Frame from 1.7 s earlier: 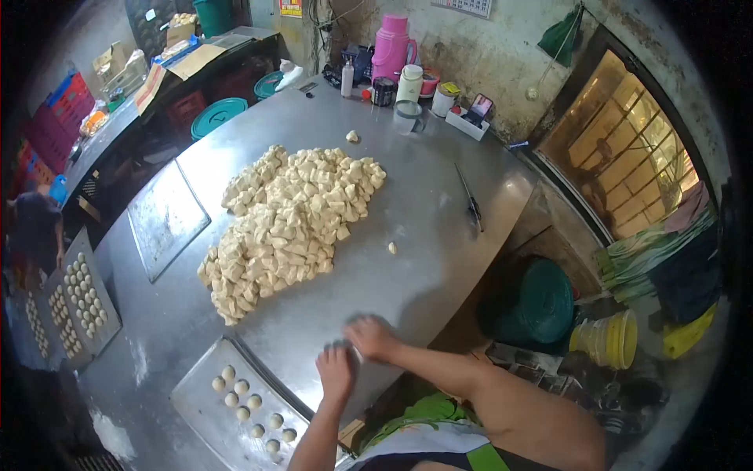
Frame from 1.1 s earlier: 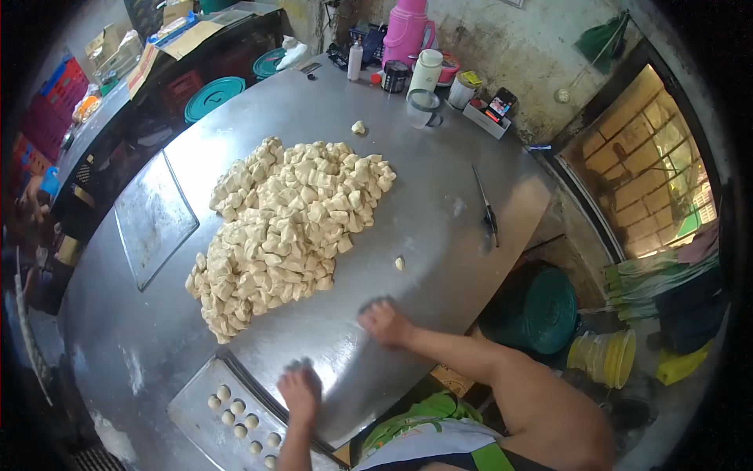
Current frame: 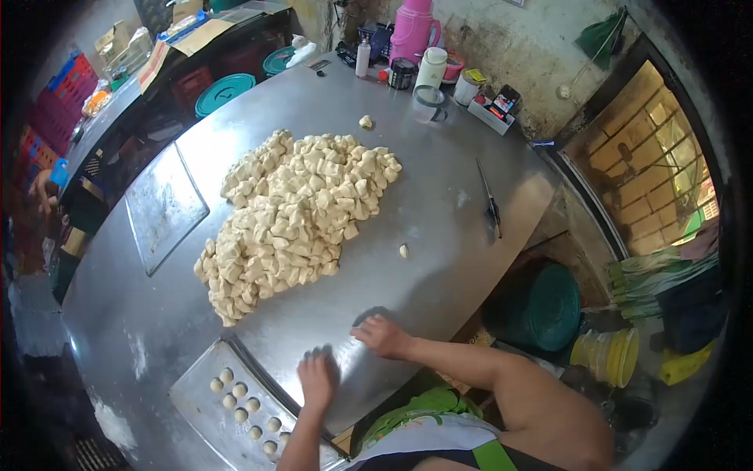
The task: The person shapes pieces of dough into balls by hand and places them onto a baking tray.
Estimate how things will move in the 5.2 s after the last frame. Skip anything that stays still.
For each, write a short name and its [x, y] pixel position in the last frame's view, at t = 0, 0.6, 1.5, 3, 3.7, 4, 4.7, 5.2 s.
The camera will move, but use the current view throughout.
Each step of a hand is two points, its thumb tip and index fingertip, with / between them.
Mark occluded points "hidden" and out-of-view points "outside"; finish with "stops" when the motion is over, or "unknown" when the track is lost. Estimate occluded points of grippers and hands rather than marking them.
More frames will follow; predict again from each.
dough ball: hidden [313, 406] [258, 432] stops
dough ball: hidden [346, 362] [271, 426] [264, 422] stops
dough ball: hidden hidden hidden hidden hidden [259, 367] [198, 399] [198, 399]
left hand: [328, 359]/[324, 351] [316, 410]/[310, 398] [266, 437]/[255, 431] [319, 351]/[314, 340] [306, 312]/[302, 307] [255, 398]/[245, 388] [214, 445]/[220, 446] [218, 310]/[202, 307]
right hand: [360, 339]/[355, 335] [351, 365]/[341, 356] [273, 420]/[269, 414] [356, 310]/[355, 306] [335, 297]/[331, 288] [268, 372]/[256, 362] [226, 369]/[221, 344] [243, 289]/[242, 282]

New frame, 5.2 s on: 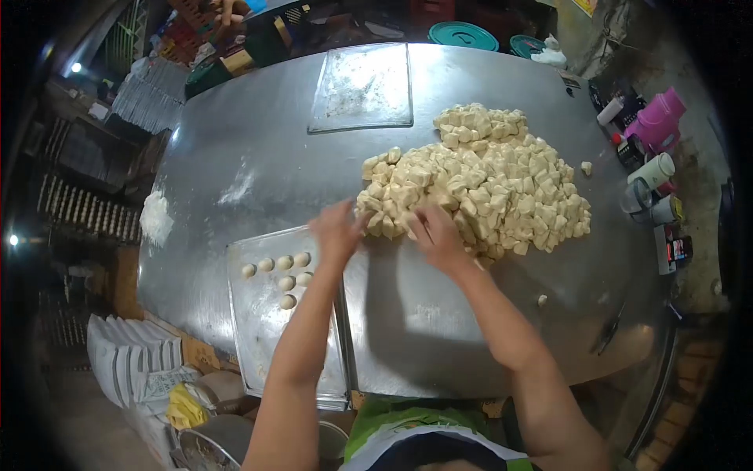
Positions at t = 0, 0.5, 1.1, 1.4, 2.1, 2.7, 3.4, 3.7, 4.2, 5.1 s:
dough ball: hidden hidden hidden hidden [404, 311] [268, 286] stops
dough ball: hidden hidden hidden hidden hidden hidden [492, 384] hidden hidden [397, 310]
left hand: [363, 214]/[351, 200] [412, 334]/[409, 324] [418, 308]/[416, 296] [431, 330]/[432, 320] [357, 327]/[355, 317] [252, 298]/[241, 286] [396, 312]/[390, 301] [421, 308]/[423, 295] [432, 284]/[435, 271] [353, 329]/[353, 313]
right hand: [411, 220]/[415, 213] [506, 357]/[512, 349] [486, 303]/[489, 295] [462, 322]/[462, 313] [406, 317]/[405, 301] [319, 249]/[322, 239] [487, 377]/[494, 372] [478, 306]/[483, 304] [474, 285]/[476, 279] [395, 316]/[397, 303]

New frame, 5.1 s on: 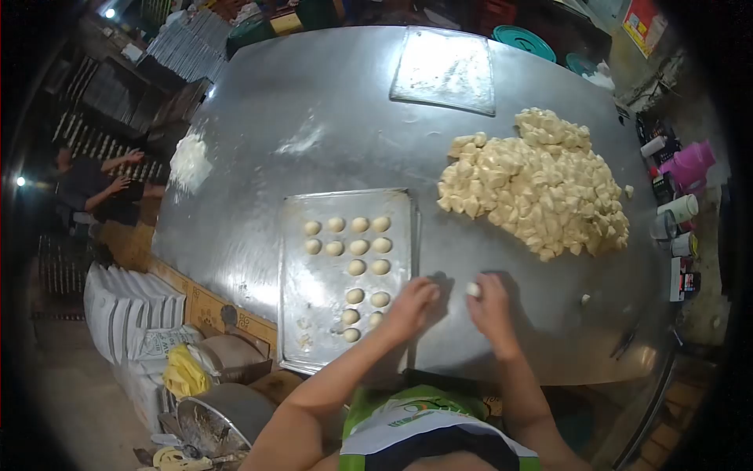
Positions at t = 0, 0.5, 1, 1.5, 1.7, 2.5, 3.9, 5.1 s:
dough ball: [433, 293] [309, 266] stops
dough ball: [473, 288] [334, 268] stops
left hand: [429, 302]/[434, 286] [317, 281]/[311, 265] [465, 208]/[466, 200] [483, 301]/[485, 292] [501, 280]/[503, 271] [511, 273]/[500, 264] [519, 272]/[508, 270] [524, 272]/[508, 273]
right hand: [472, 293]/[476, 281] [364, 264]/[367, 254] [492, 284]/[494, 276] [535, 331]/[542, 327] [539, 293]/[548, 290] [675, 295]/[683, 290] [681, 289]/[689, 288] [682, 292]/[691, 291]

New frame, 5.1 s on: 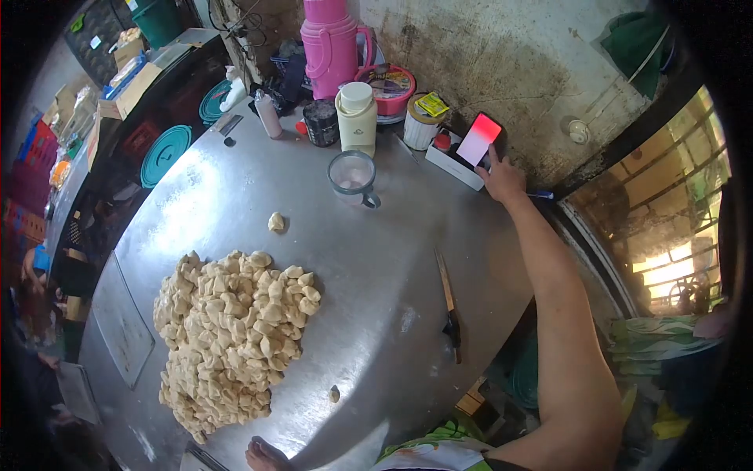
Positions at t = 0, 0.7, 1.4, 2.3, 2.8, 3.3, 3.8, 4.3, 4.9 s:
left hand: [260, 444]/[261, 445] [260, 443]/[257, 442] [261, 443]/[255, 441] [268, 453]/[257, 447] [288, 469]/[281, 462] [277, 461]/[274, 455] [263, 451]/[257, 446] outside outside
right hand: [478, 170]/[493, 144] [475, 175]/[488, 152] [469, 170]/[486, 146] [360, 414]/[369, 385] [341, 444]/[335, 431] [319, 434]/[303, 426] [288, 423]/[278, 417] [295, 452]/[283, 444] outside

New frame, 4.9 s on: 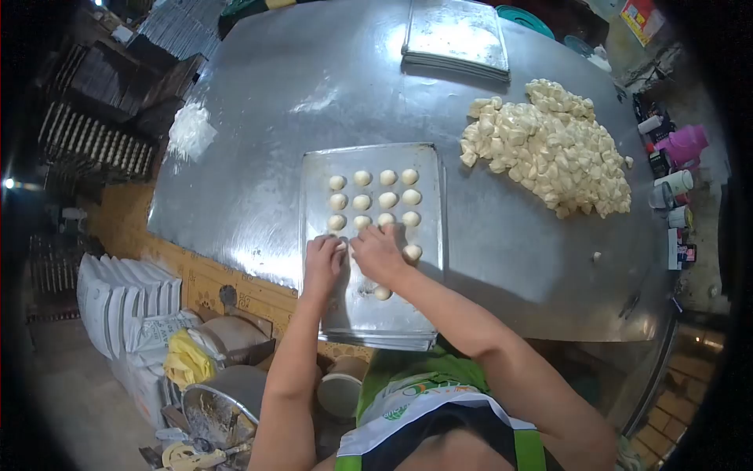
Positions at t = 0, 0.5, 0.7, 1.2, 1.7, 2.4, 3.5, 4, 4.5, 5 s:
left hand: [340, 254]/[337, 240] [428, 215]/[428, 201] [477, 171]/[486, 159] [488, 274]/[491, 266] [501, 278]/[509, 270] [534, 208]/[536, 201] [342, 278]/[330, 258] [523, 148]/[526, 139] [500, 272]/[503, 266] [511, 258]/[515, 248]
right hand: [354, 257]/[352, 247] [499, 171]/[498, 163] [500, 179]/[502, 179] [546, 335]/[553, 329] [545, 290]/[547, 285] [556, 221]/[560, 220] [460, 218]/[466, 214] [539, 214]/[540, 214] [558, 313]/[563, 310] [556, 278]/[558, 274]

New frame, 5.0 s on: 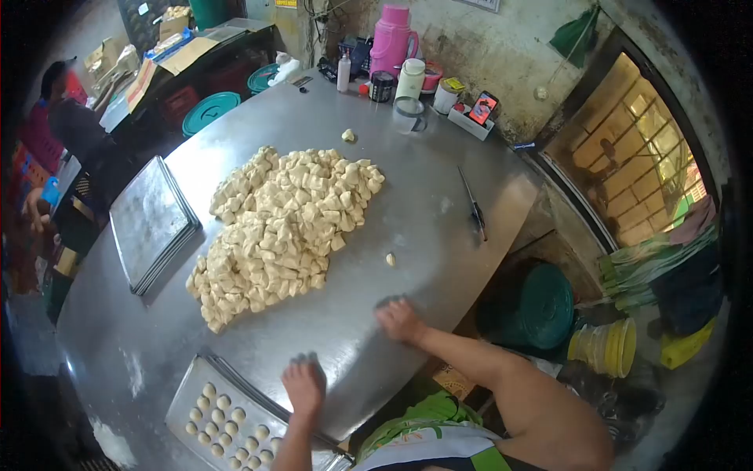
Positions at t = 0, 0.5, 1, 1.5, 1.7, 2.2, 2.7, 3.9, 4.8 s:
metal baking tray: [231, 424] [231, 424] [231, 424] [231, 424] [231, 424] [231, 424] [238, 448] outside hidden
dough ball: hidden hidden [304, 404] outside outside outside outside outside hidden
dough ball: hidden hidden [336, 347] outside outside outside outside outside hidden
left hand: [317, 365]/[311, 356] [296, 353]/[291, 349] [302, 414]/[294, 405] outside outside outside outside outside [357, 459]/[361, 444]
right hand: [374, 322]/[372, 318] [354, 296]/[350, 291] [335, 359]/[328, 349] outside [287, 439]/[279, 435] outside [275, 465]/[265, 461] [333, 464]/[340, 462] [449, 413]/[436, 411]

